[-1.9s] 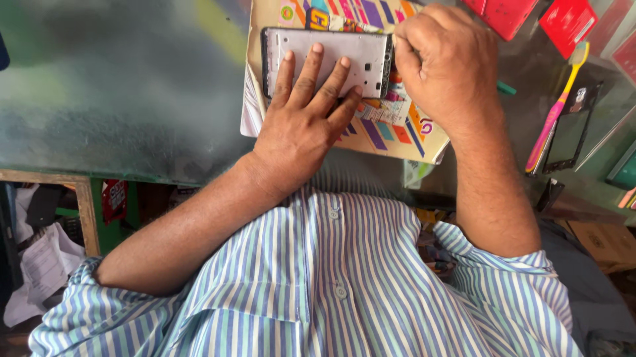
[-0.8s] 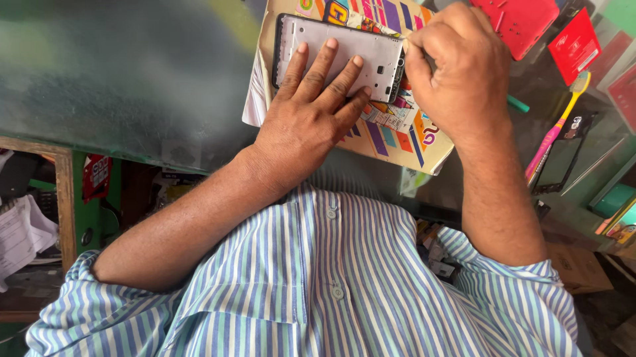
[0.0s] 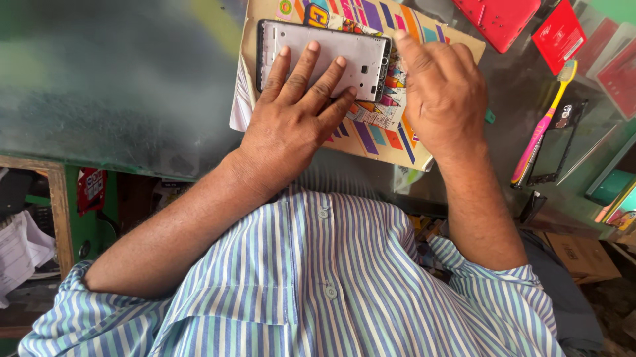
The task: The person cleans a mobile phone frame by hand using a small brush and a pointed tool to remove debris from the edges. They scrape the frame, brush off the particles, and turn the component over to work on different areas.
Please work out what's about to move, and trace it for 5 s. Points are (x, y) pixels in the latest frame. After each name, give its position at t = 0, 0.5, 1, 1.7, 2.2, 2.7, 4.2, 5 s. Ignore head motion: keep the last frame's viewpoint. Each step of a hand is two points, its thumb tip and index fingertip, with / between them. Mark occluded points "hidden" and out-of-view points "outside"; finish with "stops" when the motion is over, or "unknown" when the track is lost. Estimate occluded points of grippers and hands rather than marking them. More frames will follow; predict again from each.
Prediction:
green-handled craft knife: (489, 116) (508, 93) (516, 91) (505, 91) (514, 100) (511, 89) (461, 87) (441, 76)
right hand: (415, 69)/(403, 48) (418, 63)/(406, 54) (419, 58)/(406, 49) (400, 57)/(393, 49) (409, 59)/(405, 51) (411, 56)/(409, 51) (360, 53)/(352, 44) (343, 50)/(331, 38)

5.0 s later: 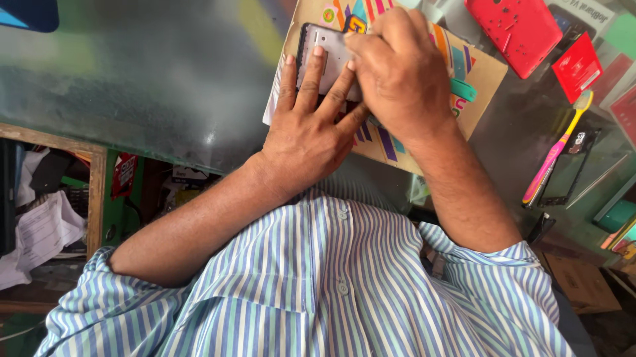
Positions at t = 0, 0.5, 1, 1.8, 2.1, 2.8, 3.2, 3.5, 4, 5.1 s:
green-handled craft knife: (460, 89) (481, 102) (436, 69) (358, 45) hidden hidden hidden (389, 50) (474, 102) (496, 150)
right hand: (369, 60)/(360, 48) (383, 61)/(383, 54) (405, 52)/(406, 37) (361, 49)/(367, 44) (374, 43)/(379, 37) (379, 25)/(383, 36) (445, 17)/(452, 31) (375, 49)/(390, 44) (460, 79)/(468, 77) (424, 97)/(420, 85)

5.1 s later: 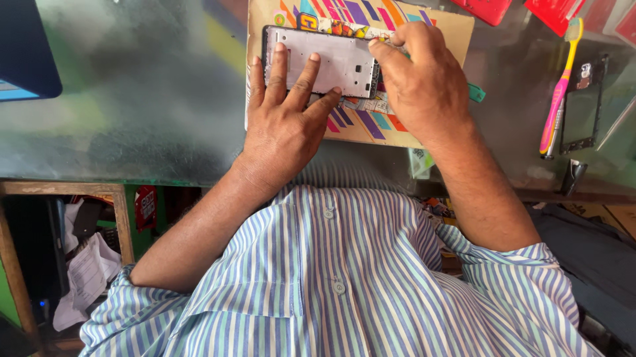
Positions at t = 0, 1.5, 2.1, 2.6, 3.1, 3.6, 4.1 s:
green-handled craft knife: (474, 92) (400, 65) (402, 66) (412, 78) (418, 76) (421, 77) (437, 85)
left hand: (326, 114)/(337, 89) (322, 116)/(324, 98) (321, 114)/(325, 96) (322, 113)/(329, 92) stops
right hand: (388, 59)/(378, 48) (307, 47)/(296, 34) (305, 46)/(296, 32) (306, 44)/(294, 29) (323, 49)/(314, 36) (324, 47)/(312, 35) (345, 51)/(338, 39)

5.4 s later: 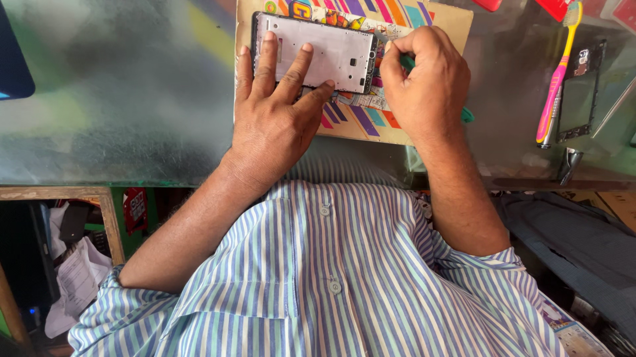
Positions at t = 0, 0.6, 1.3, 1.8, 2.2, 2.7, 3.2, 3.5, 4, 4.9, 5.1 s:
green-handled craft knife: (408, 63) (434, 40) (476, 45) (476, 50) (421, 33) (404, 35) (469, 54) (372, 25) (363, 17) (434, 52) (413, 63)
left hand: (321, 110)/(330, 86) (321, 106)/(328, 85) (319, 106)/(324, 86) (318, 106)/(323, 86) (318, 110)/(322, 86) (316, 107)/(322, 86) (318, 106)/(323, 85) (317, 108)/(322, 86) (316, 106)/(320, 85) (315, 100)/(316, 73) (315, 101)/(318, 73)
right hand: (393, 46)/(404, 52) (393, 31)/(402, 35) (384, 36)/(392, 38) (388, 36)/(394, 27) (387, 33)/(395, 32) (372, 35)/(374, 26) (376, 30)/(380, 25) (357, 30)/(364, 26) (342, 25)/(358, 18) (407, 43)/(408, 41) (399, 50)/(397, 44)

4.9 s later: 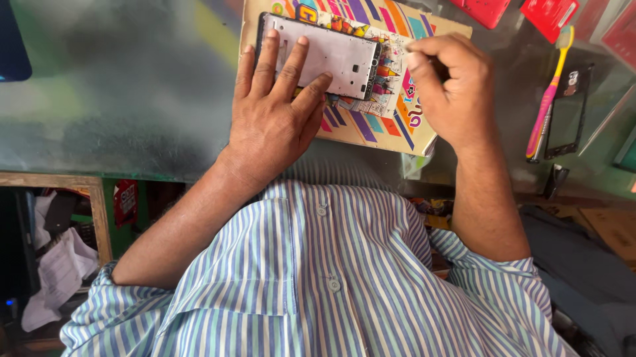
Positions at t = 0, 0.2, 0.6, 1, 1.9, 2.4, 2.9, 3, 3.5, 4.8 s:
green-handled craft knife: (439, 67) (418, 76) (467, 127) (473, 107) (471, 83) (435, 77) (406, 71) (403, 73) (396, 81) hidden
left hand: (321, 104)/(325, 78) (322, 105)/(326, 78) (321, 107)/(326, 79) (313, 108)/(324, 80) (311, 108)/(323, 81) (309, 109)/(320, 81) (305, 112)/(318, 77) (308, 117)/(313, 74) (323, 138)/(310, 74) (325, 137)/(312, 77)
right hand: (415, 57)/(415, 55) (406, 62)/(405, 57) (398, 83)/(386, 56) (398, 63)/(382, 50) (384, 57)/(365, 41) (349, 52)/(324, 35) (312, 43)/(295, 29) (314, 40)/(293, 26) (300, 37)/(279, 19) (290, 22)/(271, 13)

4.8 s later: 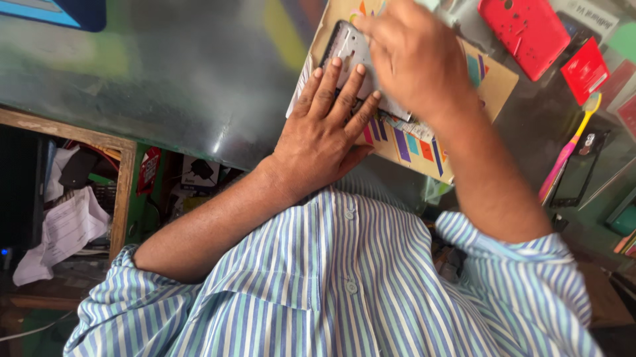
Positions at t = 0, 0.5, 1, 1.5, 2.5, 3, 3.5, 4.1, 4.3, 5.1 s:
green-handled craft knife: hidden (412, 60) (410, 60) (426, 57) (459, 51) hidden hidden hidden hidden (551, 175)
left hand: (373, 151)/(379, 91) (375, 149)/(378, 90) (376, 150)/(378, 90) (374, 148)/(377, 87) (374, 151)/(380, 88) (376, 151)/(383, 90) (377, 148)/(384, 88) (374, 145)/(380, 86) (376, 146)/(380, 84) (362, 117)/(365, 73)
right hand: (378, 36)/(364, 23) (399, 49)/(398, 47) (400, 49)/(400, 48) (371, 30)/(378, 37) (379, 36)/(382, 29) (441, 13)/(447, 24) (404, 35)/(414, 45) (412, 36)/(420, 37) (486, 67)/(490, 73) (486, 153)/(497, 143)

